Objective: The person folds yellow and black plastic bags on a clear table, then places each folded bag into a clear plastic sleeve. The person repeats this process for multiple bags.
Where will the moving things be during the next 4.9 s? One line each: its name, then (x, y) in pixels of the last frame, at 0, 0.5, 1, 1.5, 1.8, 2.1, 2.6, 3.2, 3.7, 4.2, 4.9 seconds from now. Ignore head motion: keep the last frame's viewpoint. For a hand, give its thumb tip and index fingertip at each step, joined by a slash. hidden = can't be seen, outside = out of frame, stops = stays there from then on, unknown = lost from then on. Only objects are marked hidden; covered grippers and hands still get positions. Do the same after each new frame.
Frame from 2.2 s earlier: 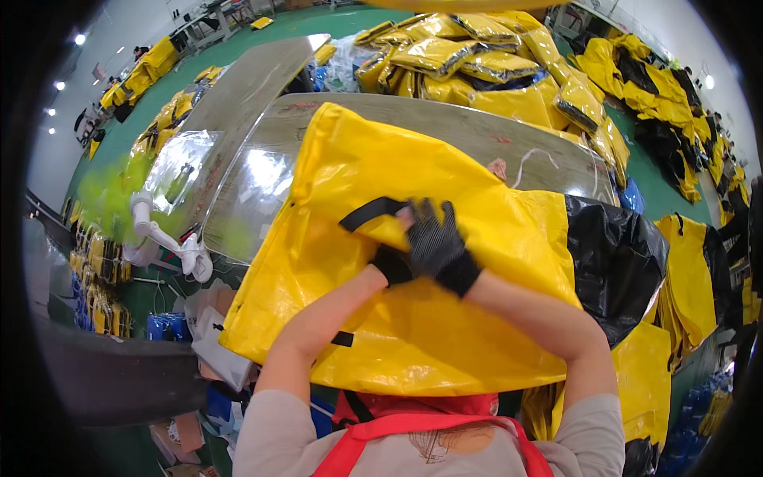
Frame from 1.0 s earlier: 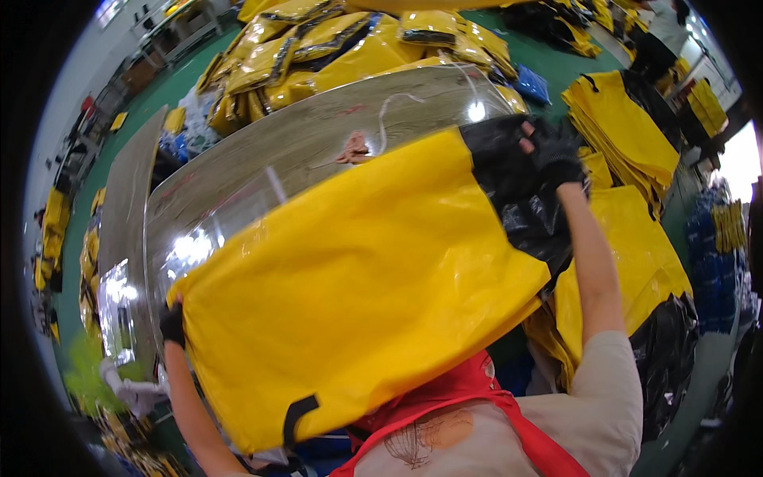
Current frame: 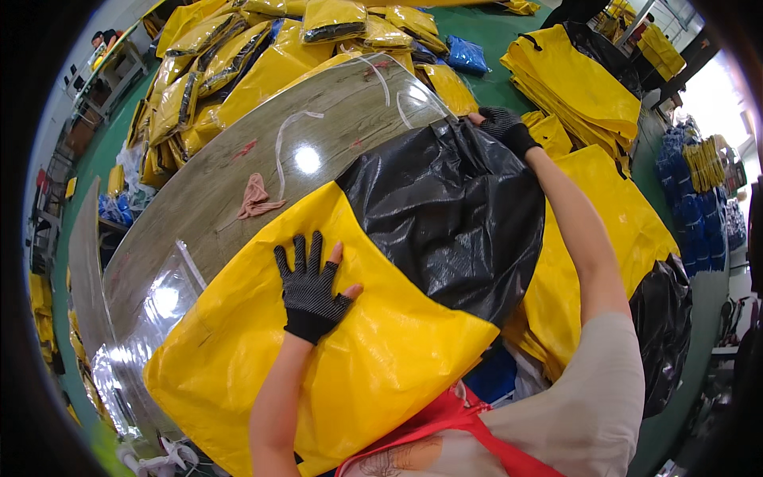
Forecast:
yellow and black plastic bag: (364, 292) (367, 298) (370, 331) (351, 318) (339, 309) (289, 342) (292, 335) (329, 303) (351, 298) (264, 356) (267, 361)
left hand: (358, 286)/(336, 246) (350, 288)/(328, 245) (350, 354)/(345, 318) (431, 298)/(436, 256) (384, 326)/(395, 298) (199, 439)/(199, 424) (178, 406)/(187, 413) (372, 305)/(351, 259) (425, 272)/(404, 223) (425, 353)/(419, 312) (291, 332)/(260, 300)
right hand: (470, 115)/(478, 115) (458, 123)/(456, 85) (480, 374)/(462, 330) (499, 319)/(495, 299) (405, 216)/(409, 192) (426, 198)/(419, 188) (451, 181)/(451, 167) (432, 195)/(453, 168) (526, 203)/(518, 193) (347, 347)/(313, 339) (302, 348)/(286, 313)

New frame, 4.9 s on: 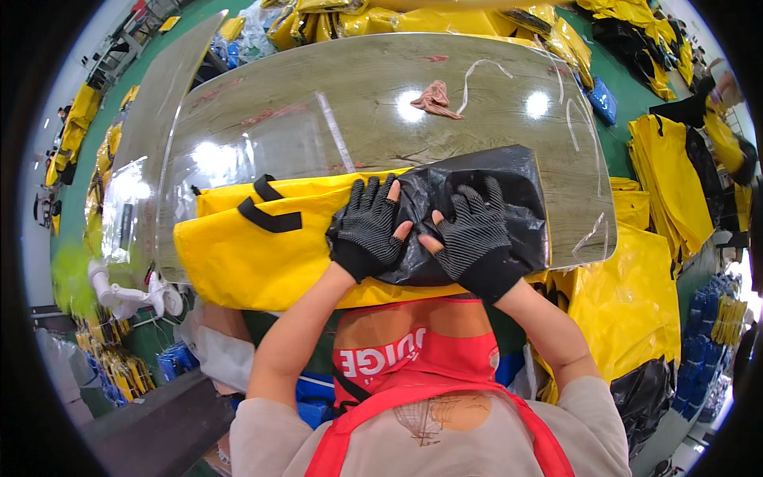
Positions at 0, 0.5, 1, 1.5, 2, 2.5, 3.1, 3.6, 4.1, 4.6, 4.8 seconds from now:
yellow and black plastic bag: (370, 238) (355, 231) (456, 208) (462, 220) (457, 225) (527, 174) (500, 231) (504, 235) (457, 284) (384, 316) (376, 312)
clear plastic sleeve: (280, 149) (280, 149) (280, 149) (280, 149) (280, 149) (280, 149) (280, 149) (327, 195) (308, 210) (309, 192) (330, 178)
left hand: (405, 225)/(395, 181) (196, 265)/(210, 259) (528, 218)/(511, 184) (507, 177)/(480, 137) (459, 169)/(464, 139) (413, 208)/(435, 195) (427, 94)/(426, 91) (375, 246)/(374, 208) (339, 208)/(349, 189) (359, 265)/(352, 225) (341, 272)/(322, 233)
right hand: (425, 240)/(429, 202) (351, 235)/(361, 200) (358, 268)/(354, 239) (469, 280)/(465, 270) (514, 187)/(512, 161) (554, 255)/(557, 236) (538, 282)/(532, 266) (546, 282)/(535, 264) (516, 308)/(505, 291) (417, 179)/(426, 181) (429, 204)/(426, 206)

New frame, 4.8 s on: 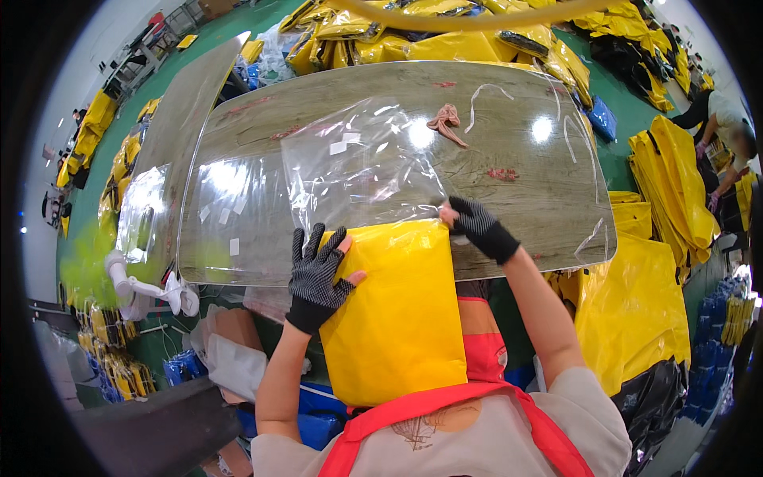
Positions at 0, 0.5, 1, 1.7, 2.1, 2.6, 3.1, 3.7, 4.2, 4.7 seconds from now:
yellow and black plastic bag: (393, 310) (395, 313) (376, 319) (417, 322) (416, 323) (409, 326) (416, 328) (404, 329) (411, 321) (411, 318)
clear plastic sleeve: (364, 173) (379, 180) (354, 203) (385, 225) (380, 226) (392, 237) (412, 264) (395, 278) (390, 283) (388, 280)
left hand: (361, 273)/(344, 237) (362, 274)/(353, 249) (299, 268)/(302, 252) (331, 321)/(351, 300) (350, 322)/(350, 311) (361, 336)/(356, 308) (365, 329)/(365, 298) (352, 333)/(354, 311) (355, 340)/(347, 336) (357, 337)/(353, 343)
right hand: (441, 213)/(438, 215) (446, 273)/(450, 268) (423, 298)/(422, 271) (462, 263)/(458, 248) (450, 310)/(451, 285) (447, 318)/(444, 303) (472, 282)/(461, 258) (451, 319)/(442, 299) (458, 314)/(453, 293) (462, 309)/(458, 292)

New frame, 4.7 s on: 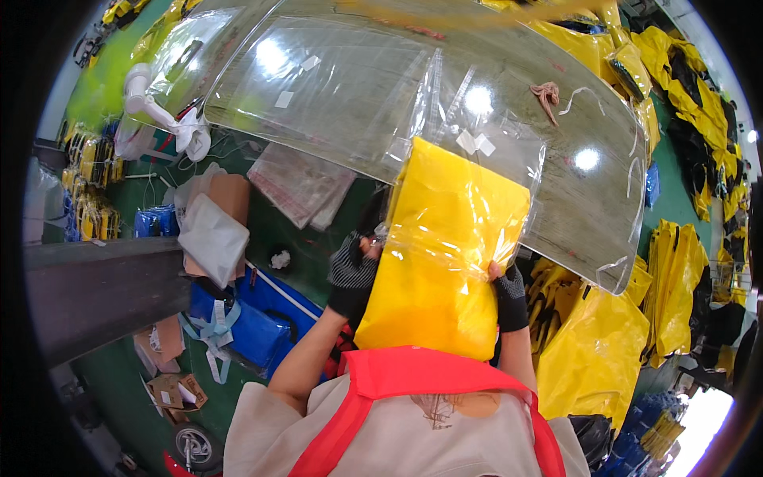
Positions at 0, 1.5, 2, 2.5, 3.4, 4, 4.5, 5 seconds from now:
yellow and black plastic bag: (441, 250) (450, 246) (378, 291) (415, 272) (514, 260) (581, 260) (590, 205) (590, 242)
clear plastic sleeve: (463, 197) (459, 236) (400, 292) (425, 266) (520, 217) (582, 242) (615, 171) (587, 207)
clear plastic sleeve: (441, 119) (441, 119) (490, 196) (411, 86) (473, 34) stops
left hand: (377, 246)/(369, 251) (382, 184)/(388, 137) (474, 196)/(484, 153) (419, 87)/(412, 83) (448, 312)/(451, 283) (557, 275)/(605, 246) (540, 231)/(540, 208) (513, 330)/(519, 309)
right hand: (493, 265)/(491, 248) (464, 313)/(468, 288) (461, 329)/(463, 317) (482, 321)/(491, 296) (558, 343)/(554, 315) (577, 321)/(606, 312) (607, 294)/(612, 279) (610, 283)/(624, 265)

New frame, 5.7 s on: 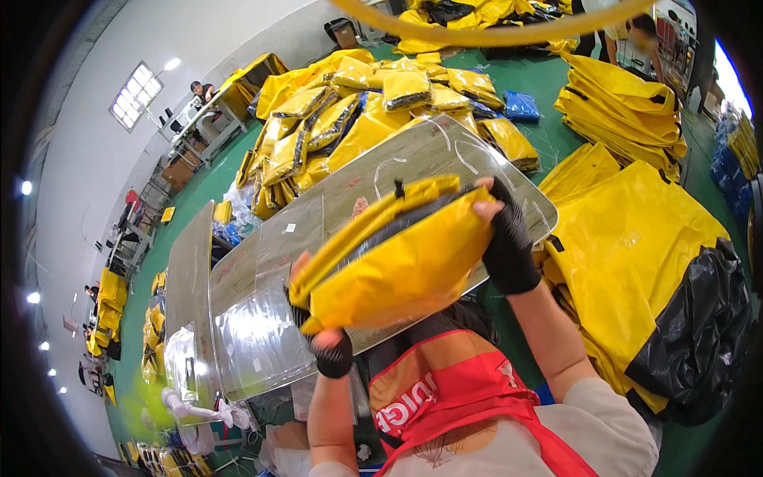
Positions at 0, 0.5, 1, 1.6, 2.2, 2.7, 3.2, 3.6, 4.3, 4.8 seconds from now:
yellow and black plastic bag: (399, 256) (405, 284) (408, 284) (423, 331) (442, 352) (420, 335) (405, 325) (401, 345) (427, 356) (339, 116)
clear plastic sleeve: (393, 268) (406, 290) (402, 264) (416, 319) (438, 340) (416, 328) (400, 315) (401, 342) (426, 353) (339, 116)
clear plastic sleeve: (286, 244) (286, 244) (286, 244) (286, 244) (286, 244) (286, 244) (286, 244) (286, 244) (286, 244) (307, 276)
thin white adhesive backing strip: hidden hidden hidden hidden (355, 248) (427, 67) hidden hidden hidden hidden
left hand: (329, 324)/(315, 262) (289, 317)/(297, 310) (232, 316)/(242, 309) (319, 257)/(320, 260) (322, 266)/(332, 266) (284, 285)/(295, 285) (256, 293)/(266, 287) (294, 333)/(295, 326) (395, 311)/(365, 301) (270, 269)/(258, 270)
right hand: (482, 203)/(475, 191) (437, 244)/(435, 235) (461, 199)/(440, 203) (375, 264)/(386, 253) (335, 263)/(336, 259) (380, 141)/(381, 138) (424, 198)/(409, 210) (445, 274)/(437, 273) (444, 288)/(429, 252) (416, 100)/(414, 98)

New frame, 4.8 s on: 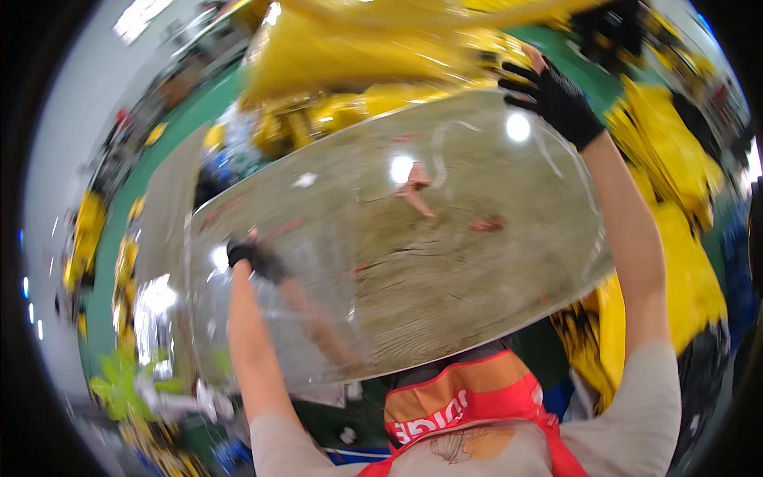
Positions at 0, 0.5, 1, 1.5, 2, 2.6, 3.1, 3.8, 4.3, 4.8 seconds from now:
yellow and black plastic bag: (364, 50) (456, 41) stops
yellow and black plastic bag: (680, 274) (654, 306) (664, 302) (504, 287) (465, 306) (395, 311) (428, 264) (406, 221) (376, 231) (388, 306)
clear plastic sleeve: (364, 50) (456, 41) stops
clear plastic sleeve: (298, 244) (258, 304) (272, 352) (272, 352) (272, 352) hidden hidden hidden hidden hidden
left hand: (252, 233)/(237, 232) (210, 324)/(199, 312) (292, 246)/(323, 249) (395, 257)/(359, 243) (303, 194)/(293, 187) (189, 346)/(177, 340) (425, 320)/(421, 284) (510, 326)/(518, 292) (489, 317)/(494, 289) (397, 326)/(390, 298)
right hand: (541, 69)/(521, 61) (576, 292)/(590, 281) (596, 328)/(590, 291) (448, 470)/(428, 469) (484, 456)/(457, 436) (545, 239)/(535, 225) (552, 98)/(559, 90) (487, 108)/(491, 104) (381, 97)/(377, 80) (540, 295)/(524, 288)

